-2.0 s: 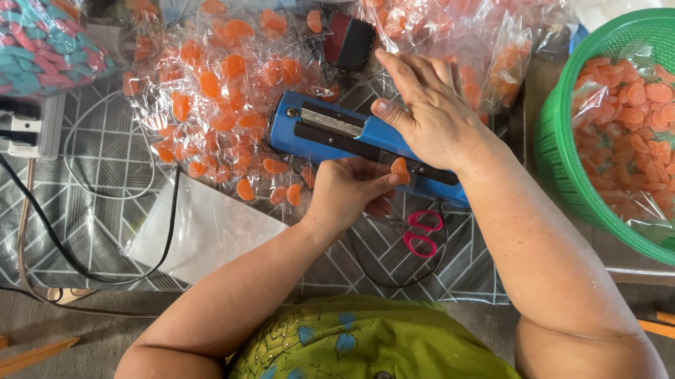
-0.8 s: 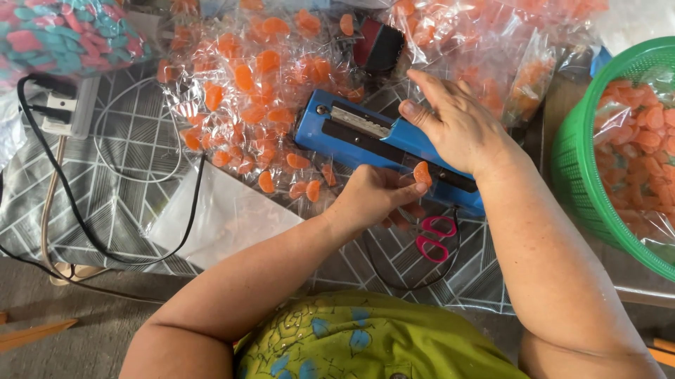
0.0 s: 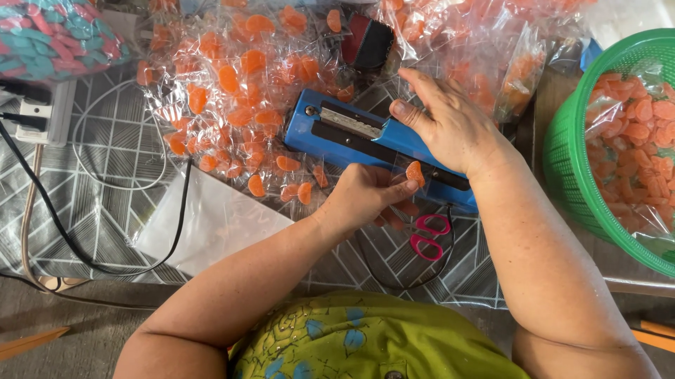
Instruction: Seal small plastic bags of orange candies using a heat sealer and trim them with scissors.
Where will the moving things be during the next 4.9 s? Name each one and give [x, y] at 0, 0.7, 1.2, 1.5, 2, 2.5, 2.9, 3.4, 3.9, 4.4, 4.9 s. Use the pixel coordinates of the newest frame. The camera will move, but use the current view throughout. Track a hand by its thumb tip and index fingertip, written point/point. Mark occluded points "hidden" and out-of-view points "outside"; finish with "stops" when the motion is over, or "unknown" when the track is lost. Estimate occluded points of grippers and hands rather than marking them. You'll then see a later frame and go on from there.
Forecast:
blue heat sealer with hinged arm: [397, 144] [416, 146] [418, 146] [418, 146] [418, 146] [418, 146] [400, 146] stops
left hand: [417, 182]/[412, 196] [417, 179]/[419, 187] [422, 174]/[422, 188] [421, 180]/[416, 187] [424, 169]/[410, 190] [408, 182]/[412, 198] [406, 188]/[408, 204] [411, 192]/[410, 198] [410, 188]/[409, 182] stops
right hand: [395, 104]/[401, 70] [452, 92]/[452, 64] [488, 185]/[478, 168] [442, 206]/[432, 158] [444, 203]/[432, 162] [490, 96]/[474, 64] [406, 97]/[414, 64] [398, 97]/[409, 74] [398, 97]/[408, 76] [398, 98]/[407, 80] [394, 96]/[404, 85]

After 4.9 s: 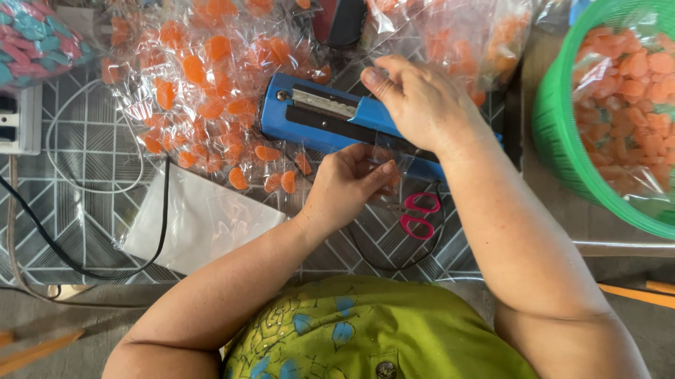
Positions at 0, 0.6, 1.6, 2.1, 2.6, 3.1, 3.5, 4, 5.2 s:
blue heat sealer with hinged arm: [372, 123] [393, 123] stops
clear plastic sleeve with candy: [389, 172] [392, 164] [394, 183] [390, 203] [395, 212] [388, 212] [387, 211] [387, 208] [364, 169]
orange candy slice: hidden hidden hidden hidden hidden hidden [487, 173] [414, 184] [362, 194]
left hand: [391, 165]/[391, 164] [391, 162]/[392, 160] [402, 176]/[405, 160] [406, 181]/[405, 178] [411, 197]/[412, 189] [411, 195]/[411, 186] [418, 201]/[420, 194] [413, 201]/[416, 183] [371, 196]/[373, 192]
right hand: [364, 73]/[378, 62] [439, 161]/[427, 149] [405, 216]/[400, 217] [409, 235]/[408, 220] [622, 141]/[600, 121] [617, 142]/[604, 123] [490, 176]/[489, 160] [422, 196]/[423, 183] [433, 123]/[437, 104]

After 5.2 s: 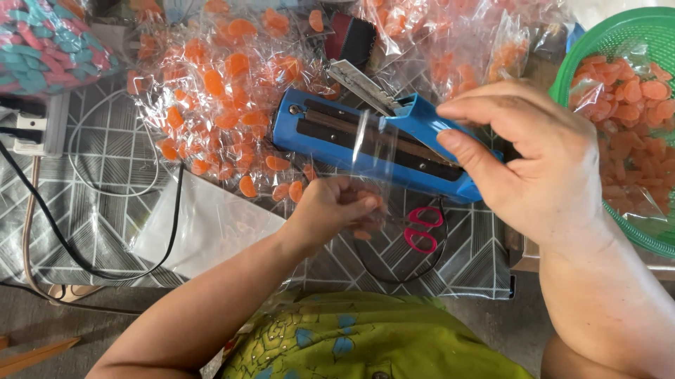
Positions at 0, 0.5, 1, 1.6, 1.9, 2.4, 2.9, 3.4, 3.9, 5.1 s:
blue heat sealer with hinged arm: [398, 134] [398, 134] [393, 134] [379, 137] [379, 138] [379, 137] [378, 138] [380, 137] [397, 135] [397, 135]
clear plastic sleeve with candy: [370, 177] [378, 171] [387, 172] stops
orange candy slice: [368, 200] [381, 180] [393, 160] [395, 161] [394, 162] [396, 161] [395, 161] [395, 162] [393, 164] [390, 166]
left hand: [377, 203]/[378, 200] [388, 179]/[384, 182] [390, 169]/[391, 174] [393, 179]/[393, 180] [395, 188]/[393, 183] [394, 189]/[393, 181] [394, 190]/[395, 182] [389, 178]/[391, 183] [395, 173]/[394, 177] [385, 176]/[386, 179]
right hand: [438, 131]/[442, 113] [385, 193]/[379, 154] [411, 64]/[407, 26] [366, 84]/[382, 54] [363, 82]/[381, 58] [365, 83]/[384, 61] [365, 84]/[379, 65] [365, 83]/[378, 70] [425, 175]/[411, 155] [477, 130]/[472, 138]

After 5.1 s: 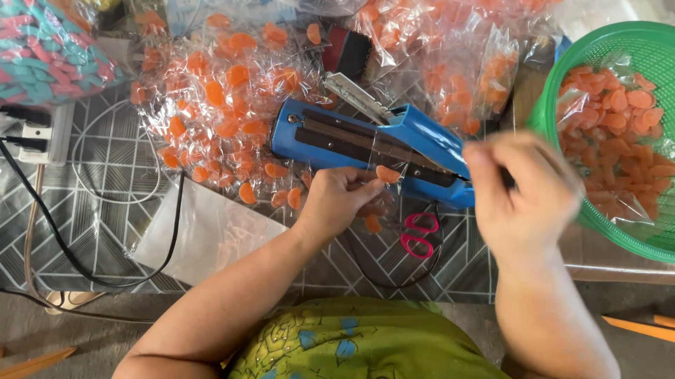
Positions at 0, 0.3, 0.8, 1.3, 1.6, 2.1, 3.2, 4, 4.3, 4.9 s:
blue heat sealer with hinged arm: [393, 145] [387, 145] [377, 147] [375, 145] [376, 147] [385, 155] [396, 145] stops
clear plastic sleeve with candy: [384, 183] [384, 189] [384, 195] [383, 192] [384, 193] [383, 194] [385, 192] [387, 210] [387, 219] [396, 221]
orange candy slice: [387, 175] [388, 180] [389, 181] [389, 181] [389, 182] [389, 183] [390, 187] [381, 236] [384, 229] [393, 233]
left hand: [382, 184]/[383, 187] [382, 189]/[383, 189] [384, 190]/[385, 191] [388, 194]/[388, 192] [390, 195]/[390, 193] [393, 194]/[388, 190] [392, 194]/[389, 196] [398, 177]/[401, 176] [391, 192]/[391, 187] [405, 209]/[402, 206]
right hand: [469, 140]/[464, 148] [395, 79]/[392, 52] [369, 93]/[386, 65] [368, 94]/[385, 67] [367, 94]/[385, 70] [404, 92]/[410, 68] [421, 190]/[409, 149] [382, 230]/[380, 227] [493, 223]/[494, 216] [619, 166]/[600, 140]

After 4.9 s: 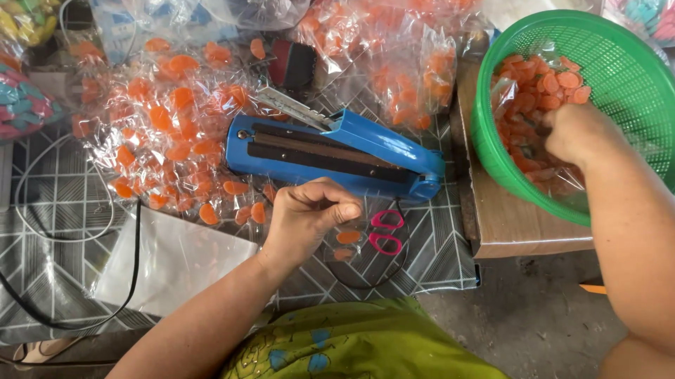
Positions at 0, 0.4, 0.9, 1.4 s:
orange candy slice: hidden [508, 125] [372, 193] [363, 198]
left hand: [357, 212]/[355, 210] [363, 208]/[360, 192] [364, 215]/[361, 196] [365, 216]/[362, 199]
right hand: [559, 144]/[540, 123] [520, 130]/[499, 121] [395, 194]/[379, 190] [386, 194]/[367, 194]

